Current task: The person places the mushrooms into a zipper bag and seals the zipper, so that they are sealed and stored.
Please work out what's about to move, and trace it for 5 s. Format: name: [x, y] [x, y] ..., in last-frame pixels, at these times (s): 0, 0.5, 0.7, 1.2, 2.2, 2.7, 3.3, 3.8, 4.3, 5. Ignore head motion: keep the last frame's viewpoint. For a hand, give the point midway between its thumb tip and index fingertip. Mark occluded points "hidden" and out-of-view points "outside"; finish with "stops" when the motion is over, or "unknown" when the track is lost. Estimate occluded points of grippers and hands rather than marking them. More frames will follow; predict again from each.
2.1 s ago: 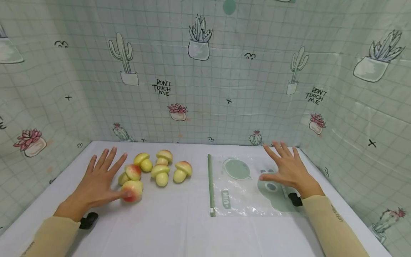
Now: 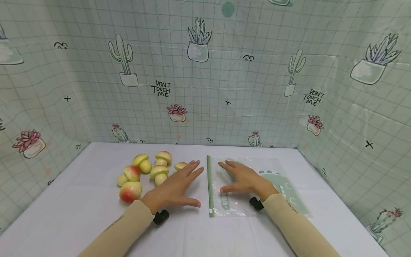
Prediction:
yellow toy mushroom with red-tipped cap: [159, 176] [159, 176] [159, 176] [157, 177] [152, 179] stops
right hand: [221, 175] [219, 178] [218, 180] [218, 184] unknown

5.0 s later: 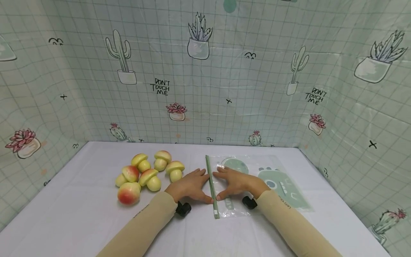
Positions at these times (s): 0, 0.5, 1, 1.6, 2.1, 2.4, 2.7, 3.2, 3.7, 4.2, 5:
right hand: [216, 184] [225, 181] [225, 181] [223, 177] [222, 178] [220, 178] [220, 176] [220, 175] [223, 174] [229, 168] [221, 172]

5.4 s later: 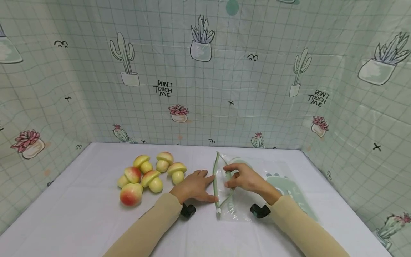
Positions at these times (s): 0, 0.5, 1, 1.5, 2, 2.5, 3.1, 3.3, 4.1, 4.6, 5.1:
right hand: [226, 176] [231, 176] [233, 178] [234, 171] [232, 169] [229, 172] stops

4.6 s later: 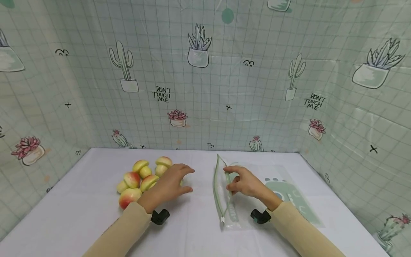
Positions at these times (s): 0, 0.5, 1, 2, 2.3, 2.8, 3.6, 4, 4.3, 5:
yellow toy mushroom with red-tipped cap: [176, 176] [176, 176] [177, 178] [183, 181] [183, 181] [185, 182] [186, 182] [190, 180] [196, 179] [208, 177]
left hand: [195, 180] [187, 180] [184, 178] [184, 177] [186, 179] [188, 180] [189, 180] [192, 178] [198, 178] [210, 176]

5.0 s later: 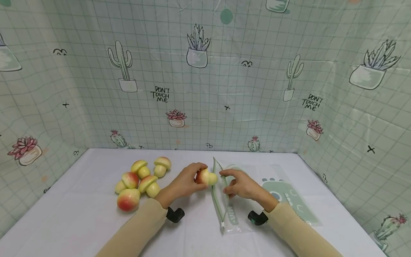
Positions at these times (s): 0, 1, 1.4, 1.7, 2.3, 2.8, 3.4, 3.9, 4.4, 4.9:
yellow toy mushroom with red-tipped cap: [207, 177] [213, 177] [215, 177] [215, 178] [215, 179] [219, 179] stops
left hand: [209, 176] [215, 176] [217, 177] [218, 177] [215, 177] [220, 177] [218, 177] [217, 177] [209, 181] [200, 182]

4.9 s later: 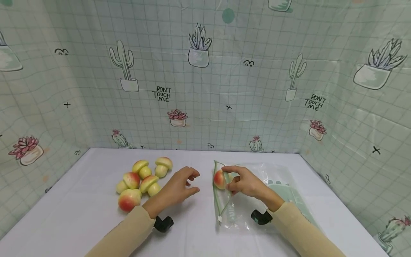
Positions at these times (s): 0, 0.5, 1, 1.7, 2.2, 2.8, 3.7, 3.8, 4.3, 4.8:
yellow toy mushroom with red-tipped cap: [151, 186] [151, 186] [152, 187] [154, 187] [153, 187] [153, 187] [164, 190] [165, 189] [170, 189] [172, 188]
left hand: [201, 182] [187, 178] [175, 177] [165, 178] [162, 179] [161, 180] [170, 183] [170, 183] [171, 186] [174, 185]

